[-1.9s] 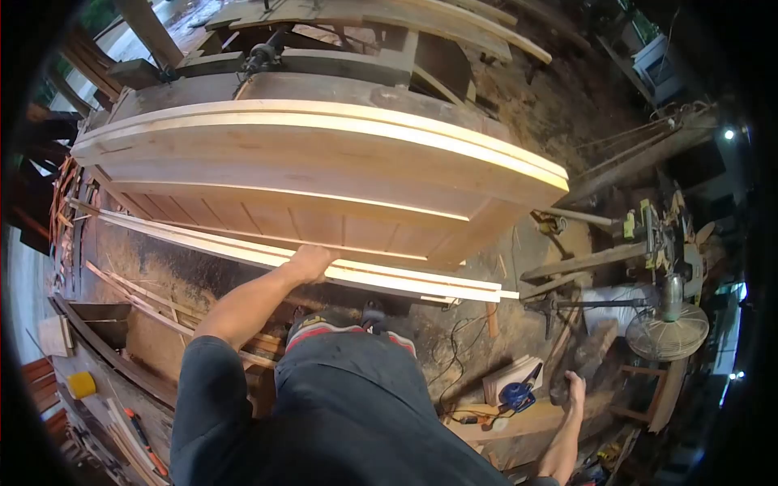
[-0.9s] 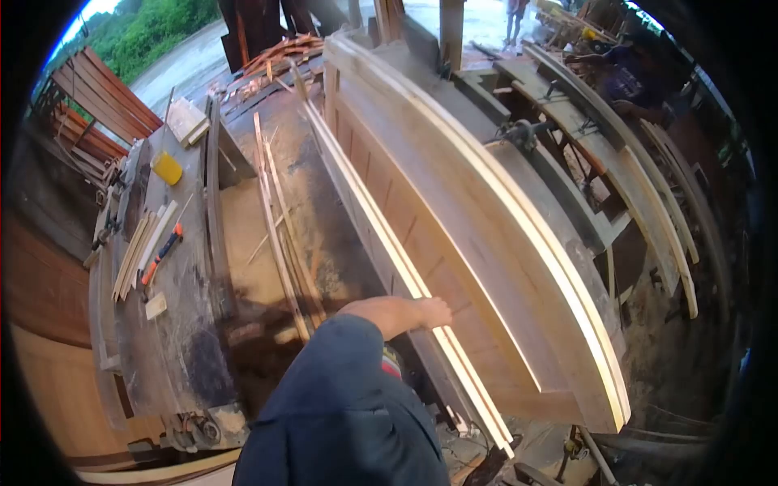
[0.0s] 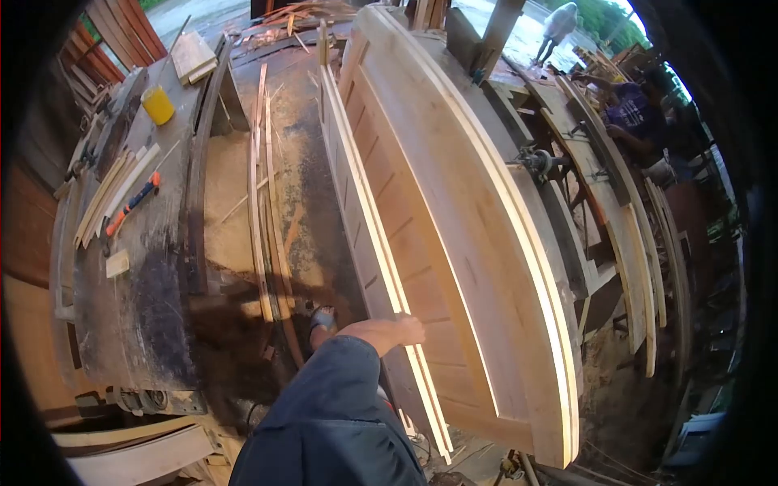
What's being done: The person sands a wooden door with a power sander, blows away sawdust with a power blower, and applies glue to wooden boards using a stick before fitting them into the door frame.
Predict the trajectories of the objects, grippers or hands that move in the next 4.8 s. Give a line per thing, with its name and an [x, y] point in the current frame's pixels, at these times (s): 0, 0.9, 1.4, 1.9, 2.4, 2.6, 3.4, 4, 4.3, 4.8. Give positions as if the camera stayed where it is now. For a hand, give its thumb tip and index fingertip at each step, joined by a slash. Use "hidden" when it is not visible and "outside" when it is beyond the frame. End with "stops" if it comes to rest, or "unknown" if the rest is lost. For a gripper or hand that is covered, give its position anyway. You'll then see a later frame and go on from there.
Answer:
dark wooden club mallet: hidden [433, 344] [394, 245] [507, 181] [508, 192] [504, 175] hidden hidden hidden hidden
yellow glue jar: [158, 106] [158, 106] [158, 106] [158, 106] [158, 106] [158, 106] [158, 106] [154, 94] [149, 66] [151, 24]
thin wooden glue stick: [171, 52] [171, 52] [171, 52] [171, 52] [171, 52] [171, 52] [171, 52] [172, 49] [180, 9] outside
left hand: [410, 337]/[410, 337] [348, 315]/[355, 310] [273, 288]/[270, 289] [283, 273]/[281, 274] [284, 289]/[283, 291] [275, 274]/[274, 276] [198, 95]/[182, 103] [165, 74]/[142, 80] [156, 52]/[142, 43] [166, 11]/outside
right hand: [439, 467]/[449, 463] [394, 400]/[403, 396] [375, 304]/[390, 294] [514, 254]/[543, 225] [520, 257]/[542, 233] [527, 228]/[546, 219] [233, 58]/[232, 53] [183, 35]/[182, 37] [187, 2]/[178, 6] outside

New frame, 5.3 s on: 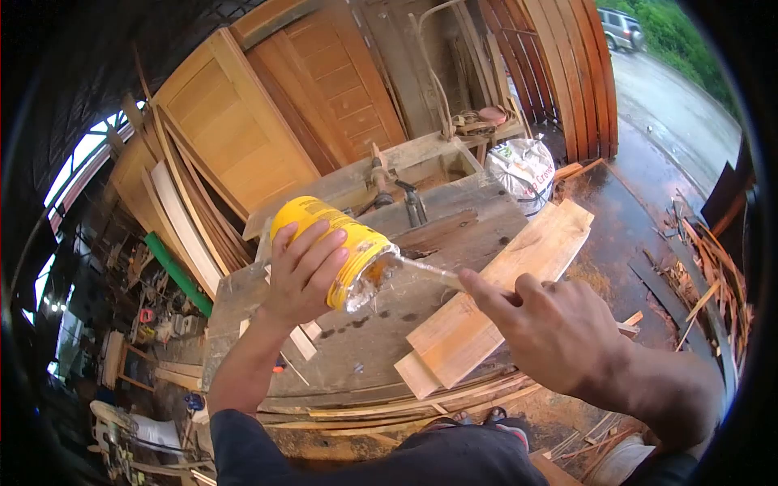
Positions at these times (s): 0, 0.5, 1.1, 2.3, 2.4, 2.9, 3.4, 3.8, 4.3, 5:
yellow glue jar: [334, 253] [324, 238] [386, 206] [382, 221] [381, 222] [374, 255] [363, 317] stops
thin wooden glue stick: [444, 276] [449, 264] [531, 228] [505, 302] [506, 301] [499, 290] [604, 288] [624, 281] [640, 287] [627, 216]
wide wooden board with tenons: [498, 292] [498, 292] [498, 292] [498, 292] [498, 292] [498, 292] [498, 292] [512, 284] [510, 288] [525, 285]
left hand: [353, 272]/[347, 253] [341, 250]/[319, 244] [425, 213]/[409, 208] [410, 234]/[394, 221] [411, 236]/[393, 222] [402, 266]/[370, 232] [377, 321]/[350, 309] [501, 307]/[480, 289] [528, 242]/[505, 236] [589, 264]/[580, 236]
right hand: [514, 328]/[478, 278] [525, 325]/[489, 271] [598, 279]/[568, 236] [583, 335]/[563, 311] [583, 334]/[562, 312] [566, 336]/[554, 311] [615, 326]/[610, 314] [631, 308]/[627, 294] [646, 310]/[644, 294] [636, 219]/[624, 217]

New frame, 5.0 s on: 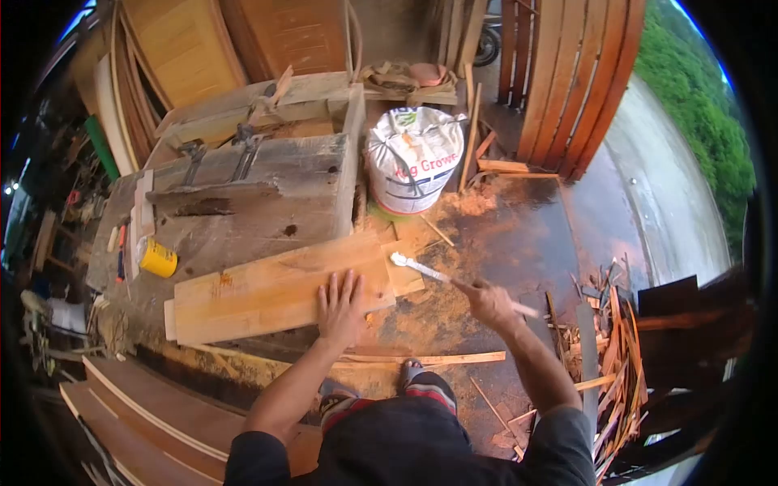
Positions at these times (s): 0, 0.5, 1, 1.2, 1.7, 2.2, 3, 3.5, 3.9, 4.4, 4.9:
thin wooden glue stick: [459, 284] [462, 283] [456, 278] [461, 264] [459, 299] [467, 252] [466, 277] [458, 278] [479, 274] [487, 320] [487, 313]
wide wooden board with tenons: [289, 289] [297, 288] [302, 285] [304, 287] [311, 285] [309, 287] [309, 287] [314, 288] [321, 288] [325, 292] [319, 256]
left hand: [359, 312]/[356, 276] [355, 308]/[360, 276] [353, 311]/[360, 276] [354, 312]/[361, 276] [353, 311]/[361, 276] [353, 312]/[361, 276] [352, 311]/[360, 276] [353, 313]/[360, 276] [355, 312]/[360, 276] [346, 308]/[358, 276] [346, 253]/[314, 233]
right hand: [474, 295]/[455, 282] [473, 288]/[457, 277] [468, 284]/[448, 271] [470, 273]/[452, 258] [476, 303]/[458, 294] [475, 265]/[456, 252] [477, 285]/[457, 274] [468, 286]/[450, 275] [477, 281]/[461, 267] [501, 333]/[492, 319] [501, 336]/[496, 320]

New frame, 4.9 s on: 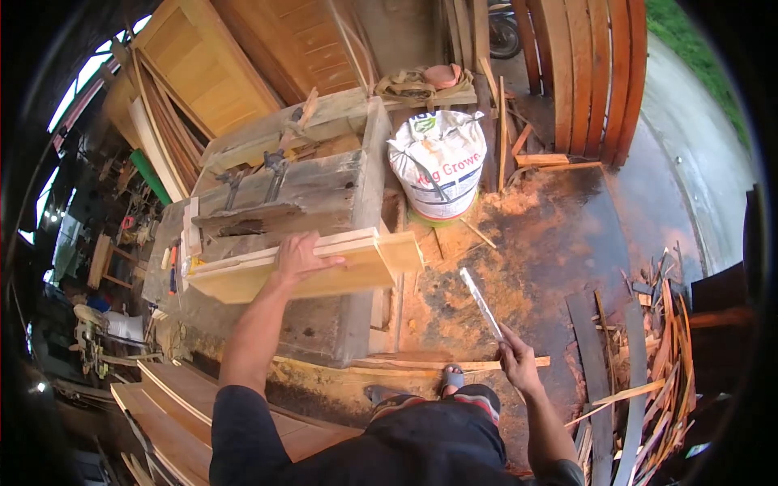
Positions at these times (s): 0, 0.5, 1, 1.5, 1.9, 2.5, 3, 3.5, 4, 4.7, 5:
thin wooden glue stick: [490, 320] [463, 281] [463, 244] [461, 280] [439, 281] [451, 331] [421, 343] [434, 337] [473, 276] [463, 257] [458, 265]
wide wooden board with tenons: [298, 267] [306, 290] [306, 289] [307, 288] [310, 288] [315, 289] [321, 288] [319, 288] [309, 289] [302, 293] [302, 293]
right hand: [504, 344]/[501, 327] [484, 299]/[474, 283] [468, 252]/[450, 240] [471, 285]/[457, 272] [453, 291]/[441, 280] [466, 349]/[457, 332] [430, 363]/[429, 346] [442, 358]/[440, 340] [481, 283]/[461, 270] [482, 268]/[466, 258] [475, 270]/[453, 259]

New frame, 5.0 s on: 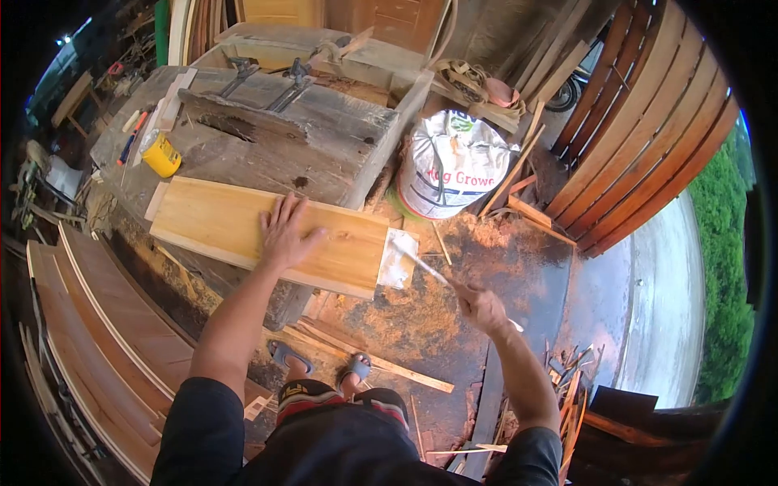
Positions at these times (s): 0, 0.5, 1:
right hand: [464, 298]/[451, 278] [465, 289]/[454, 270] [465, 319]/[455, 301]

